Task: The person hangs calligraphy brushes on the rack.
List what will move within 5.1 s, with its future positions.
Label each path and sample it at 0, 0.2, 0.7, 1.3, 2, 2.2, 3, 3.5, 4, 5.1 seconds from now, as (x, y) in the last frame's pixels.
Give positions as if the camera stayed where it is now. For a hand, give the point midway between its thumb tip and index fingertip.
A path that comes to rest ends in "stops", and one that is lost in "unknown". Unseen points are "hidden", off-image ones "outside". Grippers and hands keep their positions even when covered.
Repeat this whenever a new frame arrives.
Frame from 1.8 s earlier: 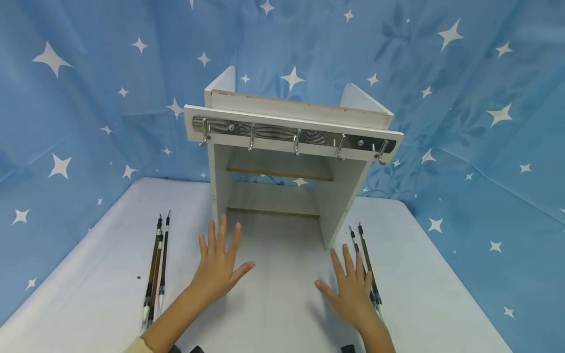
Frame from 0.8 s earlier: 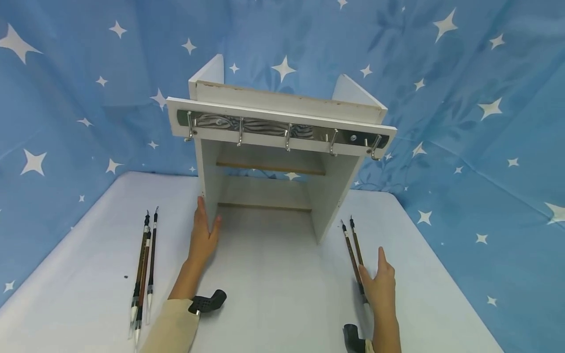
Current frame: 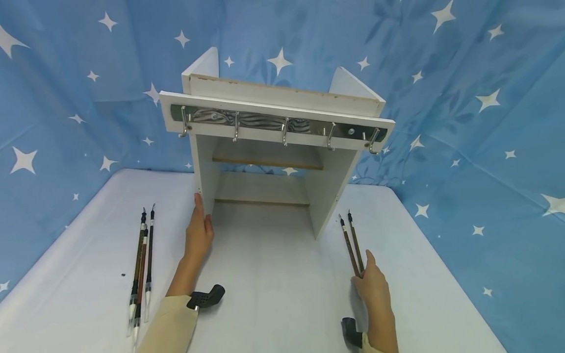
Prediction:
dark reddish-brown calligraphy brush: (352, 259) (352, 259) (350, 258) (346, 261) (360, 235) (361, 229) (363, 215) (360, 215) (361, 212) (363, 210)
golden-brown calligraphy brush: (358, 255) (358, 255) (358, 255) (368, 254) (394, 254) stops
right hand: (367, 267) (365, 268) (362, 269) (363, 271) (364, 257) (364, 254) (361, 246) stops

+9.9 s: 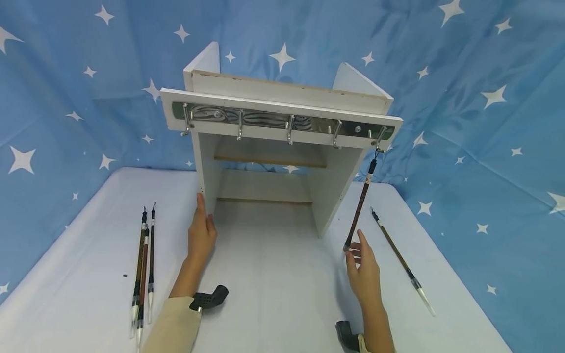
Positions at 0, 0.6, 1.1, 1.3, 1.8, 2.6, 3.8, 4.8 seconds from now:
golden-brown calligraphy brush: (398, 254) (398, 254) (398, 254) (398, 254) (394, 253) (397, 210) (324, 212) (320, 214)
right hand: (358, 242) (386, 240) (424, 263) (419, 270) (416, 276) (384, 239) (315, 247) (313, 248)

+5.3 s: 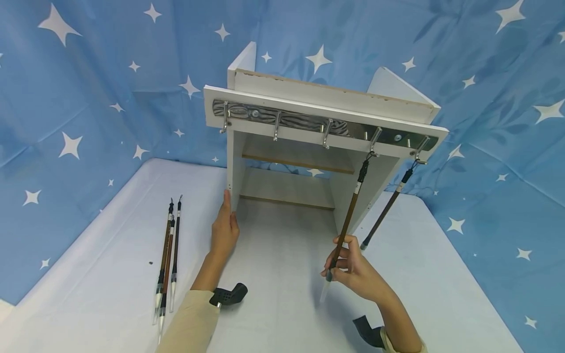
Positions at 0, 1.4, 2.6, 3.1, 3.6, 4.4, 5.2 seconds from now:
golden-brown calligraphy brush: (347, 222) (345, 208) stops
very dark brown calligraphy brush: (176, 246) (176, 246) (176, 246) (176, 246) (176, 246) (176, 230) (212, 191)
left hand: (234, 202) (234, 202) (234, 203) (221, 212) (175, 222) (178, 208) (207, 181)
right hand: (337, 257) (331, 238) (360, 211) stops

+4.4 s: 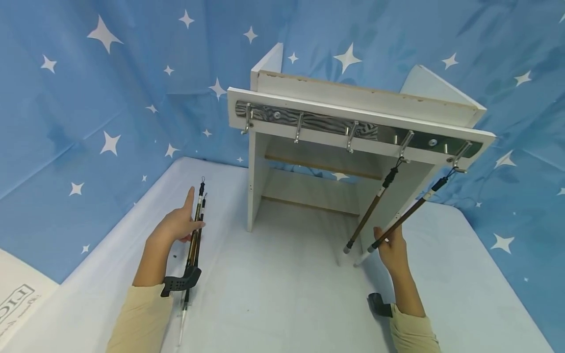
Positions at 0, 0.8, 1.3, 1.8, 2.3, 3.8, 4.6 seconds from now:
very dark brown calligraphy brush: (194, 228) (215, 197) (209, 206) (214, 206) (216, 206) (245, 188) (245, 188)
left hand: (201, 206) (225, 182) (225, 194) (231, 194) (233, 191) (251, 178) (251, 180)

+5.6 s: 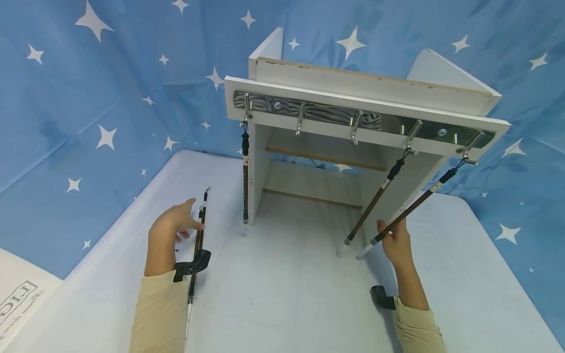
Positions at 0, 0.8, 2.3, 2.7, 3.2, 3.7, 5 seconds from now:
orange-brown calligraphy brush: (196, 257) (199, 255) (221, 223) (232, 217) (277, 207) (284, 202) (283, 202)
left hand: (203, 214) (205, 224) (232, 191) (239, 186) (282, 177) (291, 173) (293, 170)

